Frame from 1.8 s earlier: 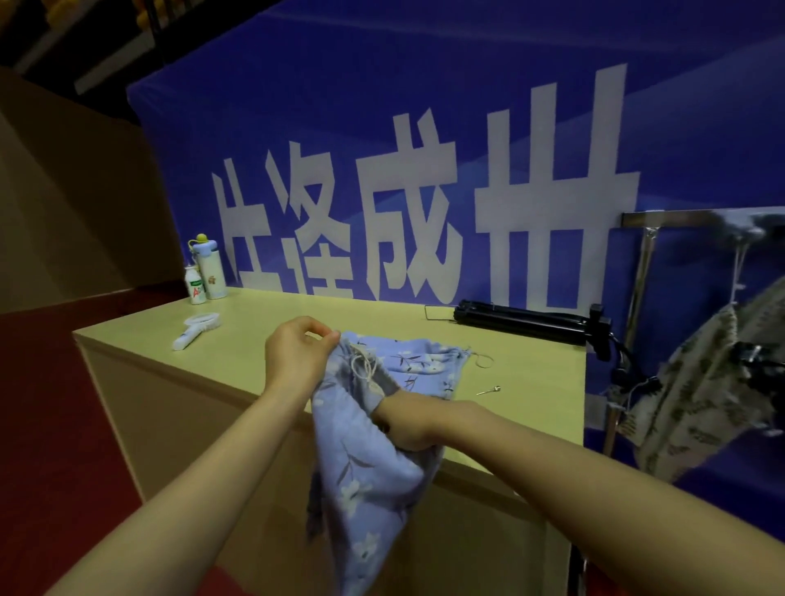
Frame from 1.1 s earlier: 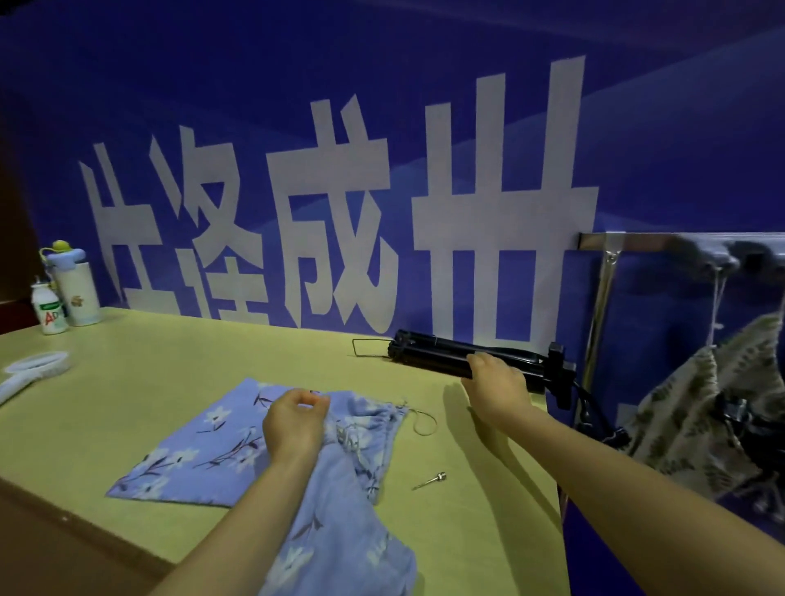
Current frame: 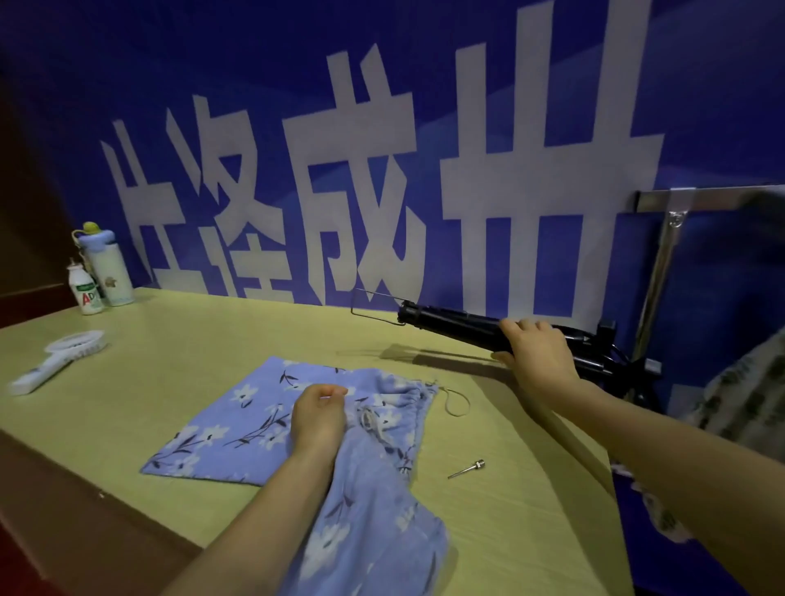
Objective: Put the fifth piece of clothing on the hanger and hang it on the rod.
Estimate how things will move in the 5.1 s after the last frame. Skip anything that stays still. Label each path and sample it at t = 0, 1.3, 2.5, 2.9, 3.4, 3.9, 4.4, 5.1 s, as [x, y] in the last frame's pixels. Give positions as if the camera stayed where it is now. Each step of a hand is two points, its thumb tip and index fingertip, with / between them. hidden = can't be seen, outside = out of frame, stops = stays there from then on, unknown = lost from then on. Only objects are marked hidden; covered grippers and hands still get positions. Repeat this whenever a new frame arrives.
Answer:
light blue floral drawstring bag: [365, 522] [339, 557] outside outside outside [212, 550] outside hidden
black hand air pump: [521, 344] [490, 332] [321, 409] [340, 426] [373, 453] [423, 494] hidden hidden
left hand: [338, 388]/[346, 394] [277, 378]/[317, 346] [256, 348]/[297, 310] [190, 354]/[217, 298] unknown
right hand: [492, 346]/[498, 322] [444, 336]/[452, 290] [274, 521]/[266, 534] unknown

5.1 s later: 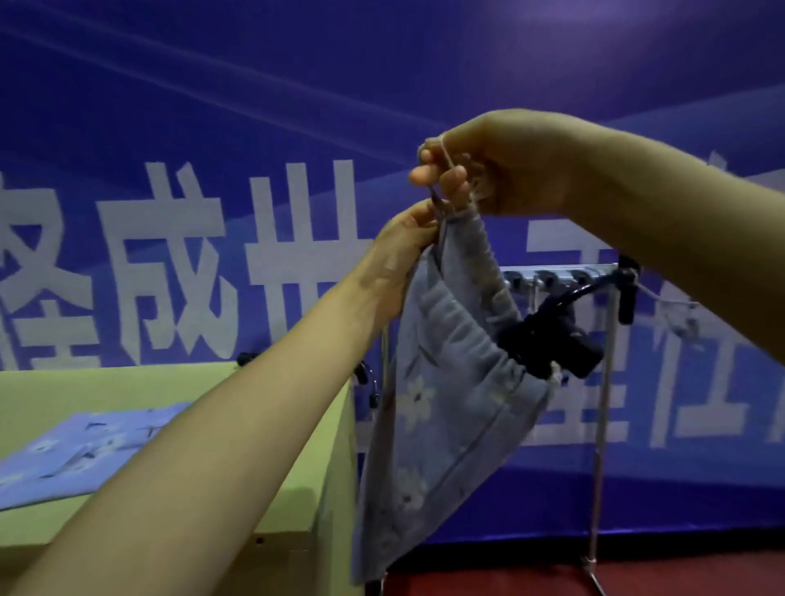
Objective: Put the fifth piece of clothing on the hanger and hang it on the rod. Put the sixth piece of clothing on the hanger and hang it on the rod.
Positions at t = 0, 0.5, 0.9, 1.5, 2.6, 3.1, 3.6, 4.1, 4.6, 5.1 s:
light blue floral drawstring bag: [442, 393] [547, 430] [566, 392] [567, 388] [574, 376] [550, 353] [550, 353] hidden hidden hidden
black hand air pump: [534, 348] [561, 448] [519, 379] [531, 368] [548, 357] [556, 367] hidden hidden hidden hidden
blue drawstring bag with flowers and dark stems: [80, 452] [80, 452] [80, 452] [80, 452] [80, 452] [80, 452] [80, 452] [80, 452] [103, 443] [99, 446]
metal inflation needle: [253, 444] [253, 444] [253, 444] [253, 444] [253, 444] [253, 444] [253, 444] [254, 444] [250, 434] [262, 418]
left hand: [455, 216]/[462, 221] [531, 336]/[537, 341] [502, 309]/[531, 356] [501, 299]/[520, 329] [520, 290]/[532, 314] [463, 311]/[492, 328] [271, 372]/[280, 383] [195, 432]/[182, 439] [203, 433]/[192, 448] [167, 450]/[194, 437]
right hand: [426, 153]/[421, 154] [538, 280]/[533, 289] [554, 277]/[544, 271] [549, 288]/[550, 291] [580, 285]/[572, 293] [555, 256]/[553, 260] [331, 358]/[331, 362] [251, 440]/[259, 429] [257, 426]/[261, 431] [272, 414]/[262, 421]

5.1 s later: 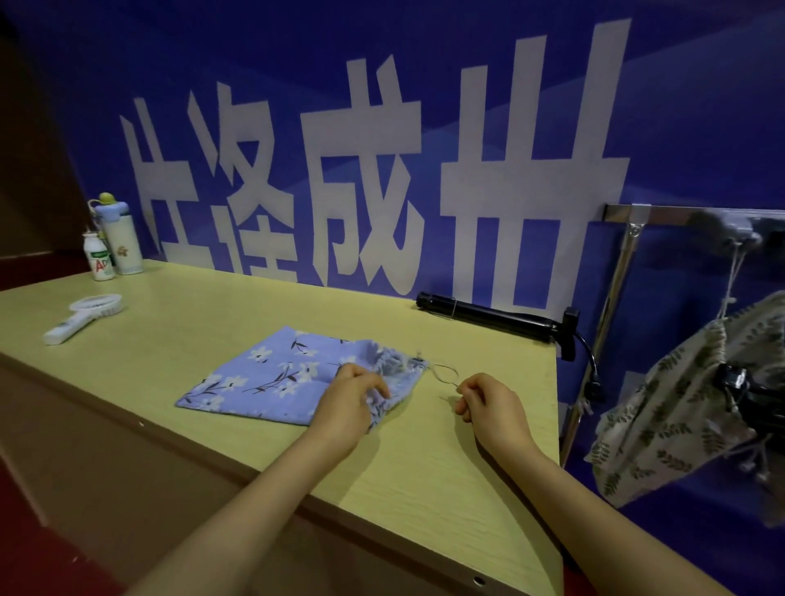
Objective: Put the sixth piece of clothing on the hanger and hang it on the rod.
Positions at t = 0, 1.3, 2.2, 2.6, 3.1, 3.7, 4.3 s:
blue drawstring bag with flowers and dark stems: [300, 381] [165, 498] [349, 444] [356, 431] [343, 447] [247, 471] [192, 481]
black hand air pump: [497, 320] [497, 320] [497, 320] [495, 318] [480, 341] [415, 318] [349, 360]
left hand: [357, 396]/[383, 389] [140, 369]/[194, 331] [356, 355]/[352, 338] [350, 362]/[349, 344] [346, 358]/[345, 342] [210, 312]/[221, 311] [238, 323]/[255, 289]
right hand: [469, 385]/[456, 389] [195, 462]/[169, 468] [473, 316]/[490, 301] [480, 319]/[499, 297] [464, 346]/[476, 332] [426, 343]/[414, 297] [320, 395]/[280, 341]

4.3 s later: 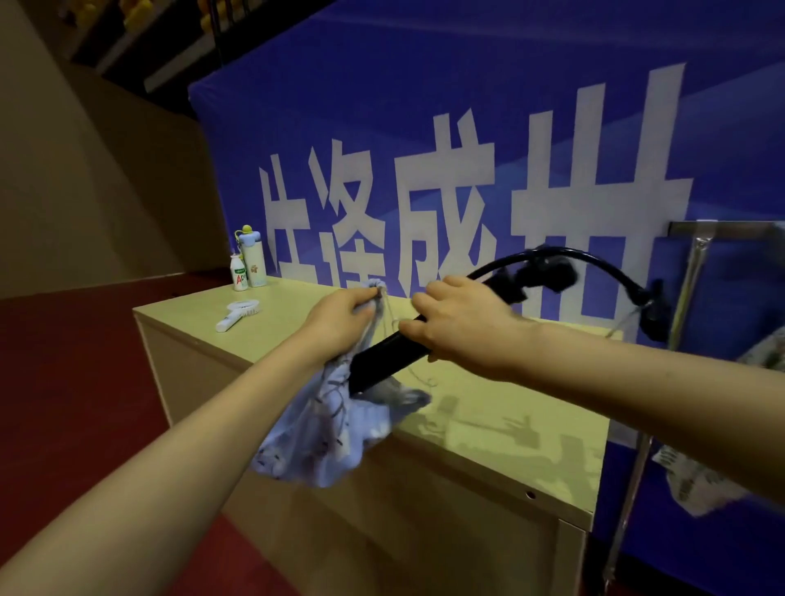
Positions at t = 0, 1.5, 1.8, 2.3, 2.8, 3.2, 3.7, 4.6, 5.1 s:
blue drawstring bag with flowers and dark stems: [325, 418] [421, 396] [553, 387] outside outside outside outside outside outside
black hand air pump: [442, 322] [514, 364] [694, 341] outside outside outside outside outside outside
left hand: [370, 303]/[377, 284] [428, 261]/[443, 259] [550, 215]/[569, 227] outside outside outside outside outside outside
right hand: [423, 343]/[399, 311] [502, 255]/[505, 273] [638, 199]/[664, 211] outside outside outside outside outside outside

